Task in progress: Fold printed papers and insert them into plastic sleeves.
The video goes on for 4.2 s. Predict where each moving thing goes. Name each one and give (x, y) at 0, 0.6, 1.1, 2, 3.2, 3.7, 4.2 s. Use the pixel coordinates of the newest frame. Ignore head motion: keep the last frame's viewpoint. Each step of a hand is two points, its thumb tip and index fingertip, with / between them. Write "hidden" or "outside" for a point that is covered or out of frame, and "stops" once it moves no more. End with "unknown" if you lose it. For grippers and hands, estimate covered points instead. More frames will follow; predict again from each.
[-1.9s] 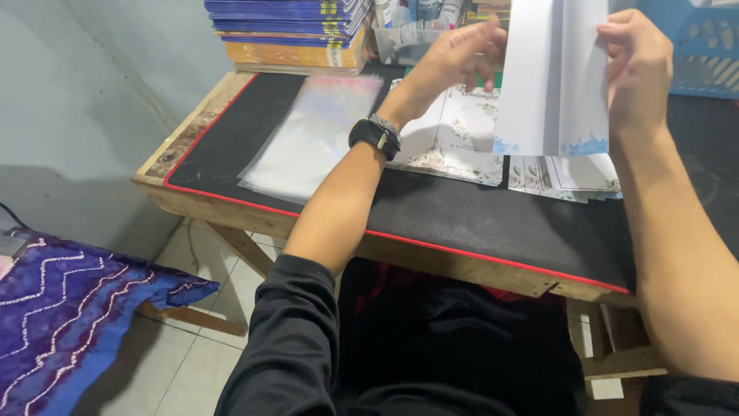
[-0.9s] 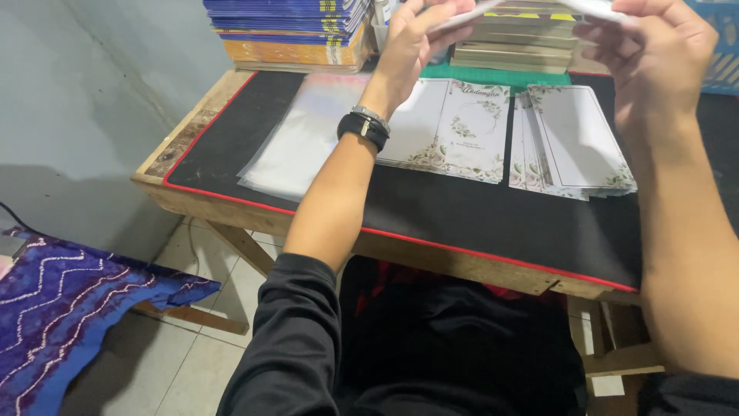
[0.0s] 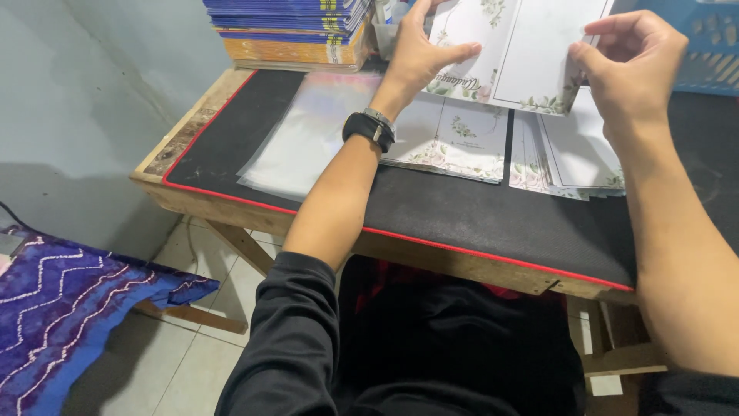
floral printed invitation card: (508, 49) (518, 36) (533, 12) (531, 49) (447, 128) stops
left hand: (481, 45)/outside (456, 16)/outside (464, 15)/(469, 4) (444, 20)/(452, 24) (436, 120)/(410, 82) (447, 121)/(414, 82) (447, 124)/(418, 88)
right hand: (574, 43)/(590, 29) (573, 43)/(588, 35) (558, 40)/(552, 37) (569, 34)/(584, 12) (530, 141)/(486, 137) (469, 134)/(475, 128) (453, 185)/(457, 134)

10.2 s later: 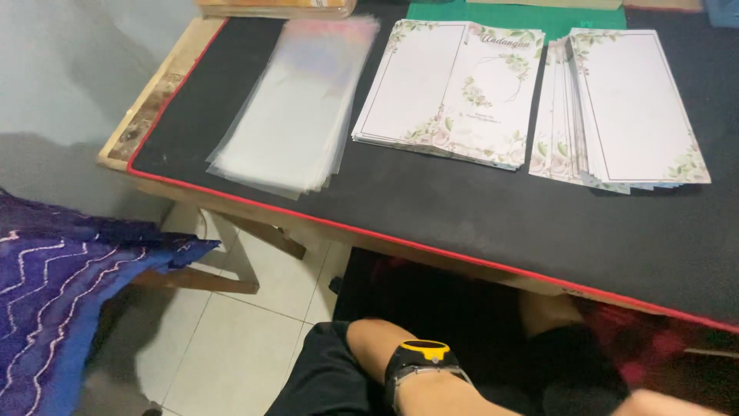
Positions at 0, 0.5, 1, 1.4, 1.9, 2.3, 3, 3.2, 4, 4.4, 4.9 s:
floral printed invitation card: (637, 106) (637, 106) (637, 106) (637, 106) (637, 106) (637, 106) (664, 118) (665, 116) (717, 12) outside outside

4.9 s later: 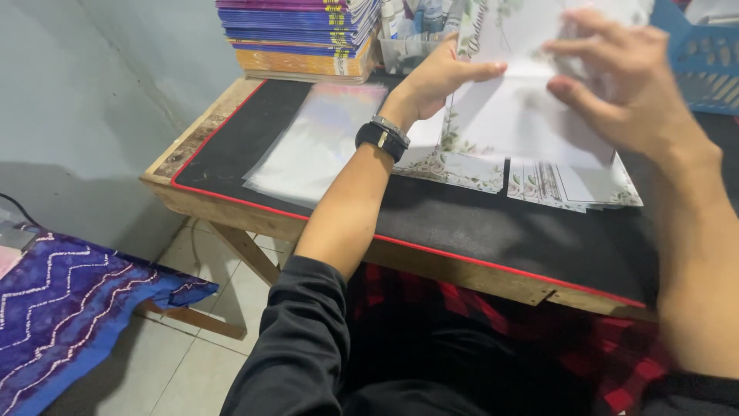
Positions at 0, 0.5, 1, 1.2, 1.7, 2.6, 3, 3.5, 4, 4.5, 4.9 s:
floral printed invitation card: (537, 75) (552, 89) (467, 101) (459, 109) (451, 129) (447, 140) stops
left hand: (505, 71)/(477, 45) (472, 20)/(497, 18) (460, 101)/(428, 34) (447, 114)/(420, 43) (437, 113)/(409, 73) (453, 106)/(460, 95) stops
right hand: (551, 90)/(549, 47) (630, 45)/(647, 39) (518, 118)/(515, 97) (496, 137)/(501, 113) (485, 163)/(489, 133) (472, 198)/(471, 156) (467, 191)/(475, 162) (432, 183)/(430, 168) (426, 177)/(431, 171) stops

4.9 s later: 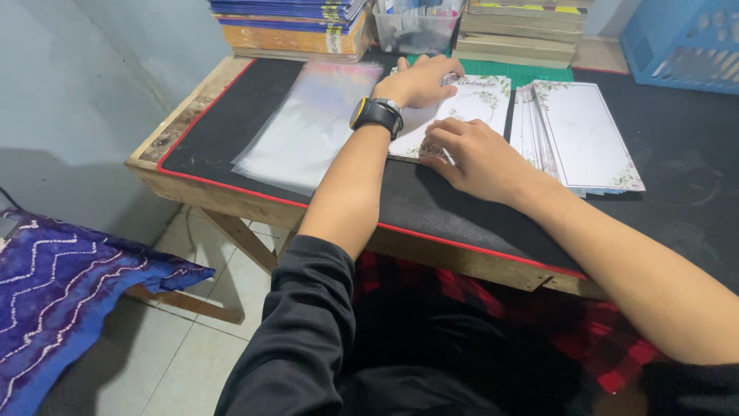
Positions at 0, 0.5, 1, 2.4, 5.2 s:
right hand: (422, 158)/(428, 152) (424, 158)/(428, 151) (422, 159)/(436, 155) (423, 159)/(433, 156) (405, 202)/(387, 179)

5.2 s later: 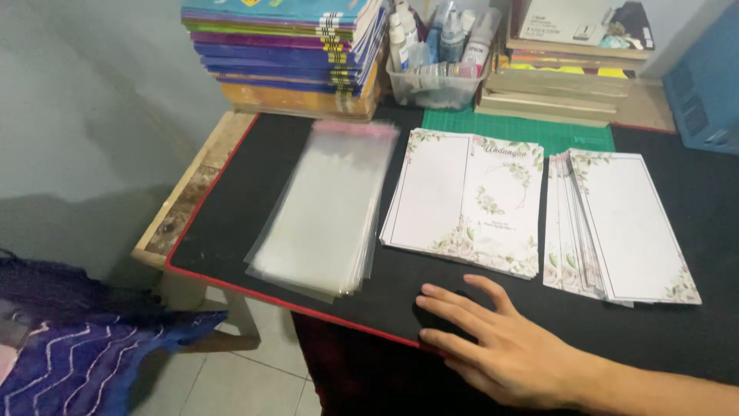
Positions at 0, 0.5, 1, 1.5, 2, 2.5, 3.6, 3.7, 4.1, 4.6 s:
right hand: (445, 360)/(424, 338) (453, 371)/(430, 355) (450, 372)/(431, 354) (568, 207)/(580, 172) (572, 208)/(626, 196) (588, 217)/(633, 194) (664, 197)/(664, 214) (661, 198)/(659, 211) (647, 204)/(647, 199) (650, 203)/(651, 205)

